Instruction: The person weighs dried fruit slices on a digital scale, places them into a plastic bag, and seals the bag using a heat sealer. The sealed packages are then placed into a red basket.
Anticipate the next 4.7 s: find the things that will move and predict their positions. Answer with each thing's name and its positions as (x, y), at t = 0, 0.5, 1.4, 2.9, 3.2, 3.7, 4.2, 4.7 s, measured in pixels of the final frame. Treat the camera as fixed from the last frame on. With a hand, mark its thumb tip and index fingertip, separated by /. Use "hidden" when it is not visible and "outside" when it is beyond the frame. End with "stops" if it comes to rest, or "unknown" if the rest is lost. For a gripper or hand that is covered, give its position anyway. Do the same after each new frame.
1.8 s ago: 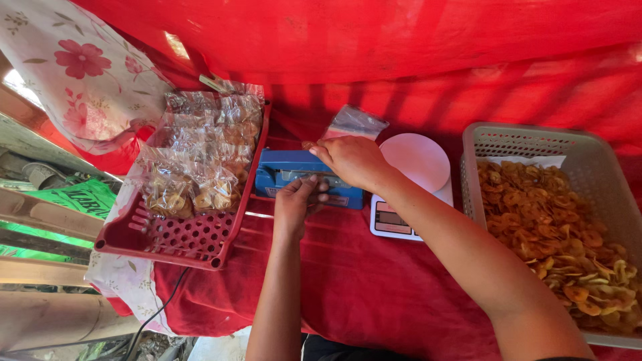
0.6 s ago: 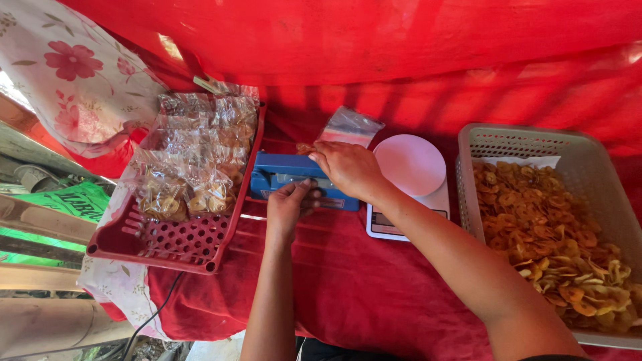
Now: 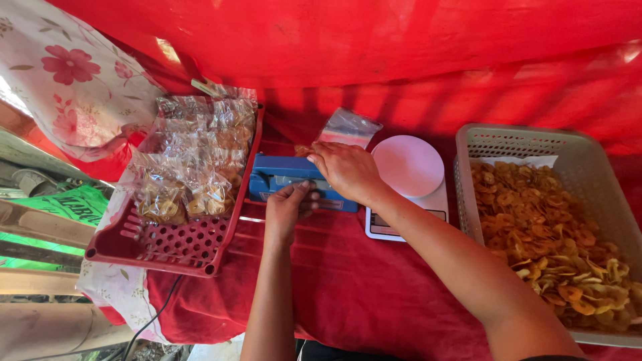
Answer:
clear bag of dried fruit slices: (303, 151) (302, 151) hidden (399, 168) (414, 158) (413, 150) (406, 160) (405, 160)
left hand: (305, 183)/(313, 187) (305, 183)/(312, 187) (306, 182)/(313, 186) (393, 154)/(400, 159) (407, 136)/(417, 137) (411, 160)/(405, 144) (398, 159)/(403, 155) (396, 166)/(399, 161)
right hand: (311, 158)/(312, 149) (310, 158)/(313, 147) (299, 146)/(304, 136) (408, 187)/(396, 154) (422, 168)/(413, 158) (430, 163)/(421, 155) (416, 171)/(411, 163) (416, 174)/(410, 164)

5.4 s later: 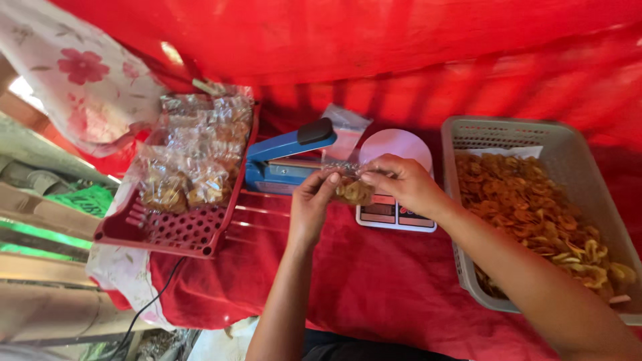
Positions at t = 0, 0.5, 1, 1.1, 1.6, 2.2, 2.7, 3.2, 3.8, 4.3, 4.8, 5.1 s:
clear bag of dried fruit slices: (350, 185) (206, 192) (207, 201) (207, 201) (198, 203) stops
clear plastic bag: hidden hidden hidden hidden hidden hidden hidden (354, 100) (432, 163) (415, 153) (413, 162) (410, 151)
left hand: (335, 178)/(342, 172) (181, 196)/(184, 192) (180, 190)/(174, 190) (178, 190)/(173, 192) (212, 180)/(211, 173) (358, 166)/(352, 151) (371, 161)/(361, 142) (381, 159)/(367, 139) (426, 129)/(427, 121) (416, 132)/(415, 141) (416, 132)/(413, 149) (403, 130)/(397, 130)
right hand: (366, 179)/(360, 172) (219, 198)/(219, 191) (216, 191)/(216, 184) (217, 184)/(211, 176) (261, 113)/(257, 102) (353, 115)/(354, 113) (345, 117)/(344, 113) (374, 91)/(376, 90) (440, 136)/(438, 136) (427, 142)/(425, 137) (422, 138)/(427, 151) (430, 131)/(439, 124)

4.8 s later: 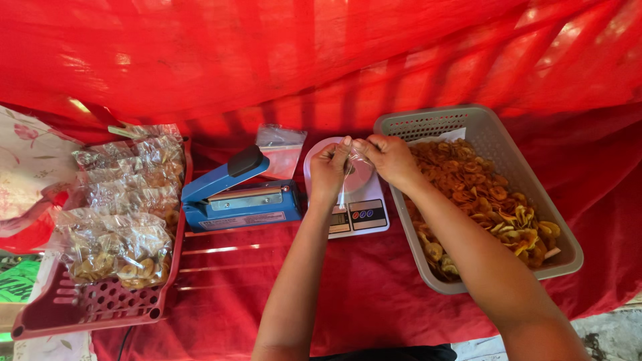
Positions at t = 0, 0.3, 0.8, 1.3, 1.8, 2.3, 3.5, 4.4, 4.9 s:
clear plastic bag: (353, 169) (348, 160) (354, 165) (350, 161) (352, 162) (355, 160) (362, 156) stops
left hand: (349, 141)/(351, 156) (337, 141)/(332, 142) (345, 148)/(338, 140) (331, 152)/(328, 139) (336, 145)/(339, 128) (346, 135)/(337, 135) (351, 140)/(343, 139) (350, 145)/(344, 145) (350, 145)/(345, 145)
right hand: (356, 145)/(364, 155) (360, 138)/(367, 130) (358, 144)/(354, 142) (367, 140)/(364, 134) (368, 147)/(361, 141) (361, 144)/(365, 123) (404, 169)/(387, 148) (421, 149)/(421, 148) (415, 146)/(418, 150)

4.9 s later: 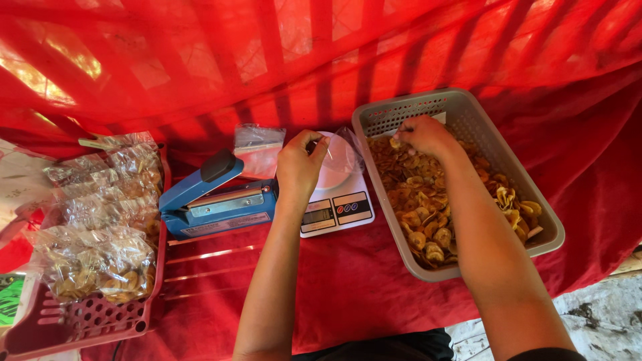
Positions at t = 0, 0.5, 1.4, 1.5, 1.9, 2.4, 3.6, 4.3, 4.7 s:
dried fruit slice: (395, 142) (339, 133) hidden hidden hidden hidden hidden hidden hidden
dried fruit slice: hidden hidden hidden hidden hidden hidden hidden (387, 127) (336, 153)
right hand: (396, 137)/(399, 140) (346, 133)/(343, 129) (396, 140)/(393, 136) (394, 140)/(390, 136) (399, 130)/(397, 129) (368, 111)/(379, 107) (394, 150)/(395, 143) (393, 123)/(395, 120) (335, 154)/(339, 147)

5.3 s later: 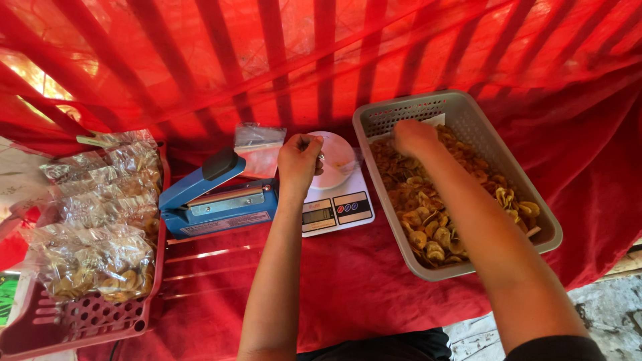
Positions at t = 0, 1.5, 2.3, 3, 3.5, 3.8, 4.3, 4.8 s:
right hand: (390, 145)/(399, 139) (340, 162)/(342, 153) (393, 128)/(398, 125) (362, 119)/(362, 116) (354, 129)/(356, 122) (414, 178)/(407, 148) (431, 144)/(437, 135) (422, 147)/(423, 138)

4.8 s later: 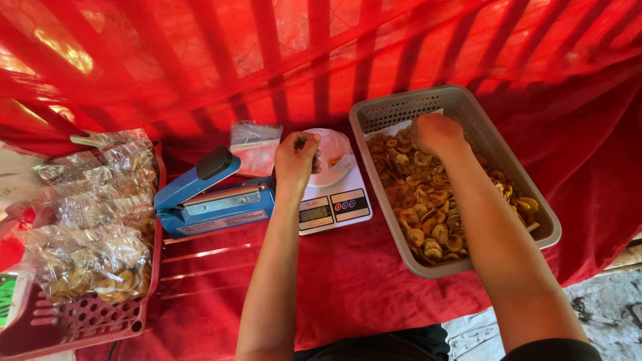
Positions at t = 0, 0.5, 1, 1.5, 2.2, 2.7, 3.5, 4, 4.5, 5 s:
dried fruit slice: hidden (401, 136) (323, 149) hidden hidden hidden hidden hidden hidden hidden
dried fruit slice: hidden hidden hidden hidden hidden hidden (365, 129) (319, 138) hidden hidden
right hand: (416, 143)/(418, 135) (404, 138)/(405, 136) (328, 149)/(326, 141) (406, 149)/(400, 141) (344, 126)/(344, 121) (332, 144)/(335, 139) (371, 135)/(380, 129) (327, 140)/(331, 136) (336, 146)/(340, 137) (368, 128)/(368, 124)

